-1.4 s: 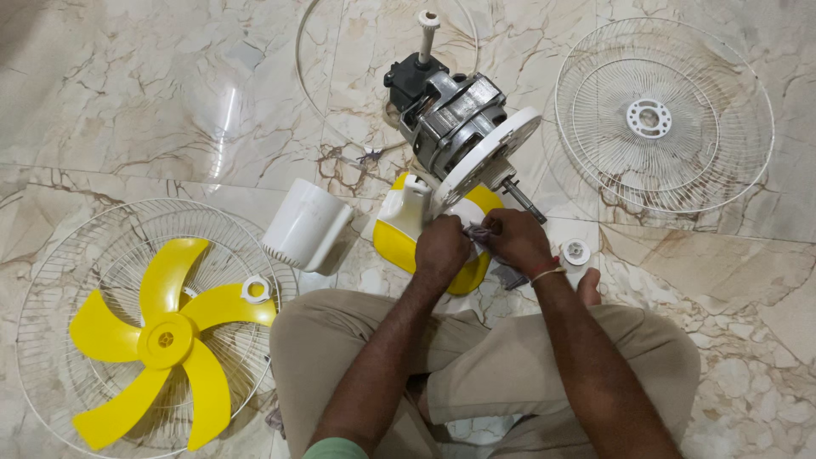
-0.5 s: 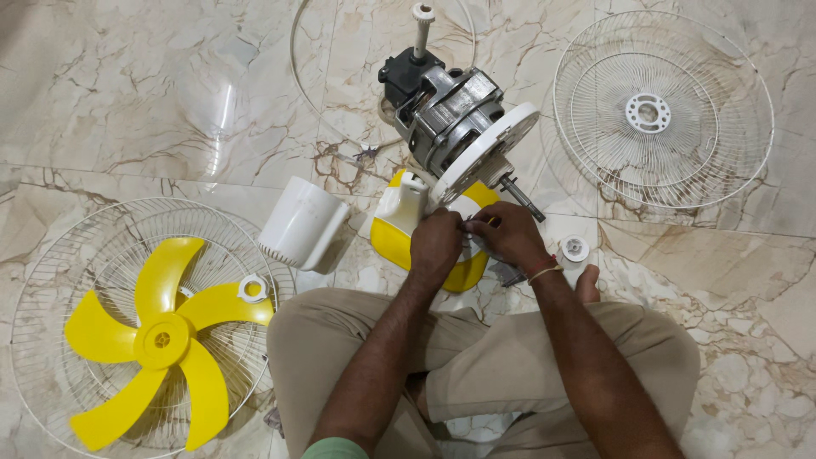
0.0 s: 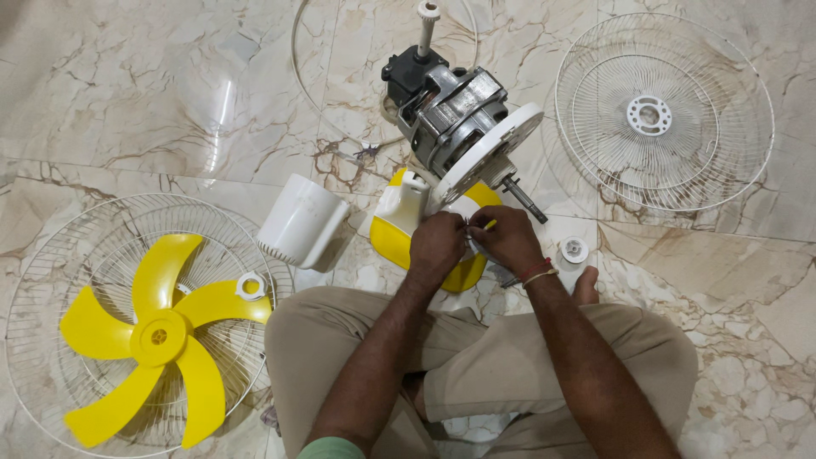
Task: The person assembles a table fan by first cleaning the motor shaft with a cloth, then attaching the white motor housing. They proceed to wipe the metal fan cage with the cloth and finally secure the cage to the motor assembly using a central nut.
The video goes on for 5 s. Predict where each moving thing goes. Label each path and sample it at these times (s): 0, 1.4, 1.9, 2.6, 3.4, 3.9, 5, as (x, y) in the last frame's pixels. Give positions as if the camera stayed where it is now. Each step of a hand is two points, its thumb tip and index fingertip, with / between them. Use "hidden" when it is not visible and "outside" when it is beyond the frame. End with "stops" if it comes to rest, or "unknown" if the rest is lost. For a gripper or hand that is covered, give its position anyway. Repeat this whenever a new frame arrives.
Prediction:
left hand: (462, 231)/(460, 231) (445, 251)/(461, 237) (446, 256)/(465, 237) (453, 261)/(462, 246) (449, 262)/(463, 241) (455, 264)/(460, 249) (451, 266)/(459, 247)
right hand: (470, 232)/(473, 223) (479, 234)/(478, 228) (469, 232)/(475, 225) (468, 225)/(479, 227) (491, 232)/(501, 231) (469, 237)/(479, 233) (475, 238)/(479, 231)

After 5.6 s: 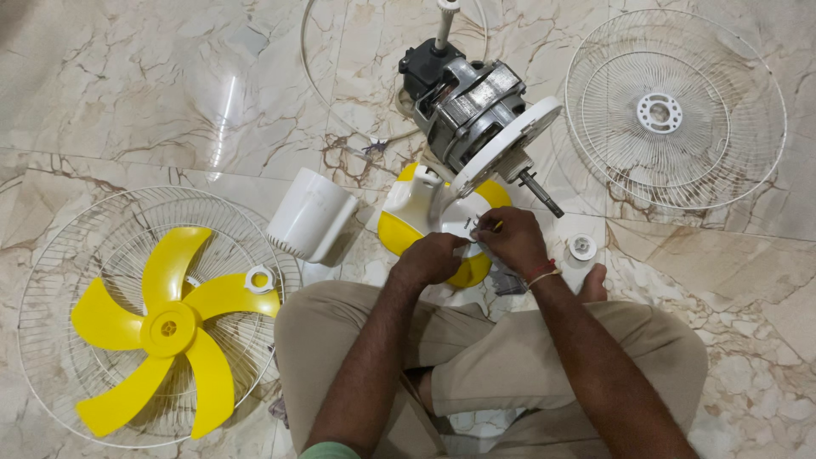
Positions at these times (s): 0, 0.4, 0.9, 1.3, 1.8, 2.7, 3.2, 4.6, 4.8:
gray checked cloth: (506, 274) (506, 275) (503, 282) (503, 282) (507, 279) (523, 238) (486, 284) (500, 277) (489, 285)
fan motor assembly on yellow base: (478, 144) (478, 144) (478, 144) (478, 144) (478, 144) (480, 145) (482, 147) (499, 169) (506, 168)
left hand: (457, 264)/(466, 244) (461, 264)/(464, 247) (457, 257)/(478, 237) (456, 254)/(470, 239) (457, 264)/(469, 240) (442, 209)/(427, 178) (442, 212)/(424, 179) (437, 211)/(424, 144) (452, 223)/(420, 164)
right hand: (474, 235)/(481, 225) (473, 237)/(486, 234) (475, 234)/(482, 234) (471, 235)/(469, 232) (480, 240)/(480, 235) (467, 223)/(455, 212) (477, 260)/(481, 255) (485, 221)/(484, 210) (487, 232)/(485, 214)

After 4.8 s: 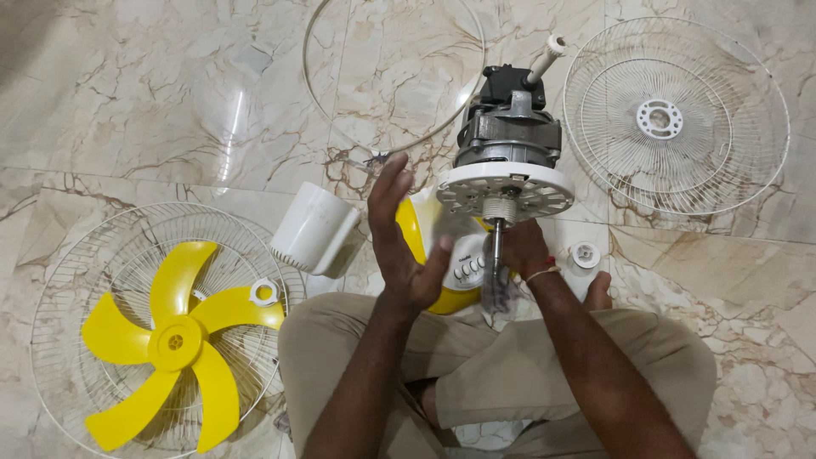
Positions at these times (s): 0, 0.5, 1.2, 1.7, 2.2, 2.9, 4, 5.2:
gray checked cloth: (495, 291) hidden hidden (516, 280) (494, 280) (495, 269) (496, 273) (472, 289)
fan motor assembly on yellow base: (501, 177) (506, 177) (506, 176) (501, 175) (474, 193) (490, 195) (495, 181) (494, 187)
left hand: (448, 233)/(413, 176) (479, 245)/(504, 231) (432, 210)/(417, 179) (483, 204)/(435, 167) (471, 220)/(462, 195) (407, 210)/(415, 195) (461, 262)/(447, 224) (470, 287)/(449, 212)
right hand: (491, 237)/(490, 219) (466, 241)/(463, 228) (488, 228)/(488, 224) (495, 232)/(494, 220) (482, 231)/(480, 223) (479, 227)/(478, 216) (479, 233)/(479, 219) (491, 271)/(488, 253)

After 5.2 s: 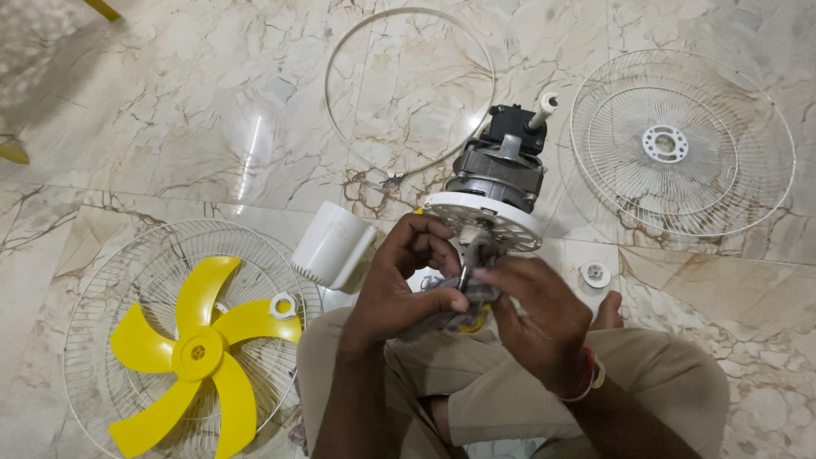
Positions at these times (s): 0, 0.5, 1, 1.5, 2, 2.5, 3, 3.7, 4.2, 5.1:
gray checked cloth: (462, 300) (461, 324) (474, 333) (501, 259) (493, 269) (563, 290) (514, 322) stops
fan motor assembly on yellow base: (486, 210) (471, 207) (464, 205) (459, 195) (483, 197) (484, 214) (472, 217) (472, 217) (472, 217) (465, 212)
white plastic motor housing: (333, 246) (333, 246) (333, 246) (333, 246) (333, 246) (333, 246) (333, 246) (172, 268) (573, 352) (667, 211)
left hand: (468, 305)/(449, 235) (466, 305)/(450, 240) (461, 308)/(441, 246) (453, 270)/(451, 203) (418, 256)/(424, 195) (487, 239)/(479, 218) (387, 244)/(353, 185) (253, 261)/(121, 276) (440, 431)/(459, 347) (476, 251)/(437, 162)
right hand: (489, 291)/(485, 273) (480, 300)/(480, 281) (525, 330)/(527, 306) (527, 261)/(546, 251) (532, 258)/(542, 254) (568, 256)/(558, 255) (530, 282)/(513, 269) (558, 301)/(544, 293) (646, 428)/(603, 328) (663, 276)/(748, 169)

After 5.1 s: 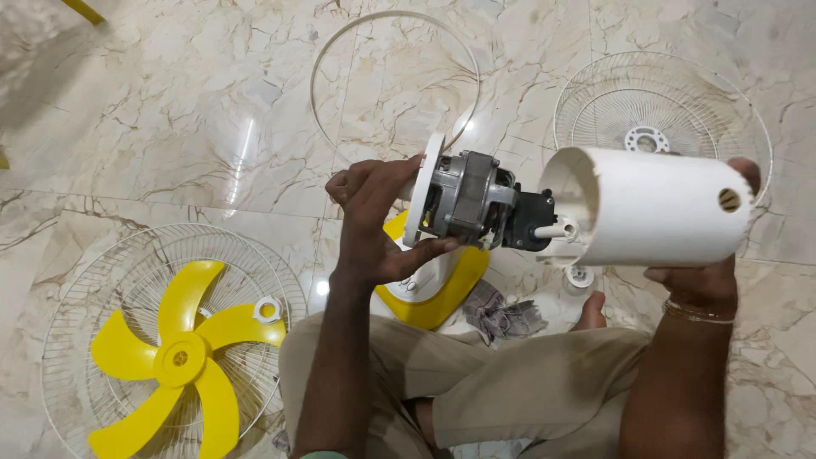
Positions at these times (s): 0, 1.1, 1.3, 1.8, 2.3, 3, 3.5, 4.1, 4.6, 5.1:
fan motor assembly on yellow base: (446, 210) (451, 210) (452, 210) (445, 212) (443, 214) (440, 219) (415, 220) (411, 201) stops
white plastic motor housing: (648, 208) (673, 207) (665, 207) (579, 200) (551, 182) (527, 186) (515, 210) (516, 214) (522, 220) (517, 209)
left hand: (458, 248)/(418, 160) (472, 249)/(416, 168) (472, 248)/(416, 168) (438, 246)/(415, 167) (462, 282)/(418, 179) (490, 277)/(457, 209) (473, 266)/(469, 246) (466, 353)/(477, 308) (462, 280)/(452, 269) (440, 247)/(397, 174)
right hand: (642, 271)/(723, 165) (669, 250)/(756, 165) (642, 264)/(747, 170) (578, 261)/(651, 152) (557, 242)/(615, 113) (535, 248)/(593, 132) (517, 266)/(592, 156) (519, 274)/(597, 183) (522, 281)/(591, 192) (526, 274)/(579, 171)

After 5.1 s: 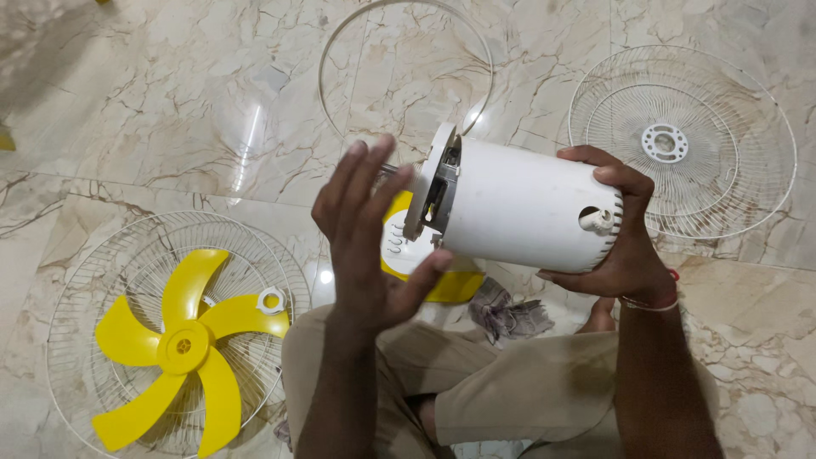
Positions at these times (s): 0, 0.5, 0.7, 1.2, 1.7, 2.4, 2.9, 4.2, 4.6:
fan motor assembly on yellow base: (430, 201) (431, 201) (427, 203) (429, 207) (430, 209) (432, 207) (436, 216) (455, 251) (453, 247)
white plastic motor housing: (532, 208) (527, 198) (523, 200) (525, 203) (524, 203) (537, 194) (528, 190) (526, 183) (540, 197)
left hand: (454, 252)/(411, 175) (453, 260)/(418, 167) (453, 265)/(418, 170) (414, 257)/(422, 178) (410, 251)/(421, 177) (417, 249)/(424, 174) (452, 282)/(423, 192) (511, 298)/(421, 184) (488, 303)/(431, 177)
right hand: (539, 276)/(602, 172) (536, 269)/(592, 160) (538, 271)/(587, 158) (541, 269)/(589, 151) (533, 269)/(592, 158) (549, 254)/(557, 202) (537, 246)/(593, 118) (581, 239)/(580, 118) (566, 238)/(571, 117)

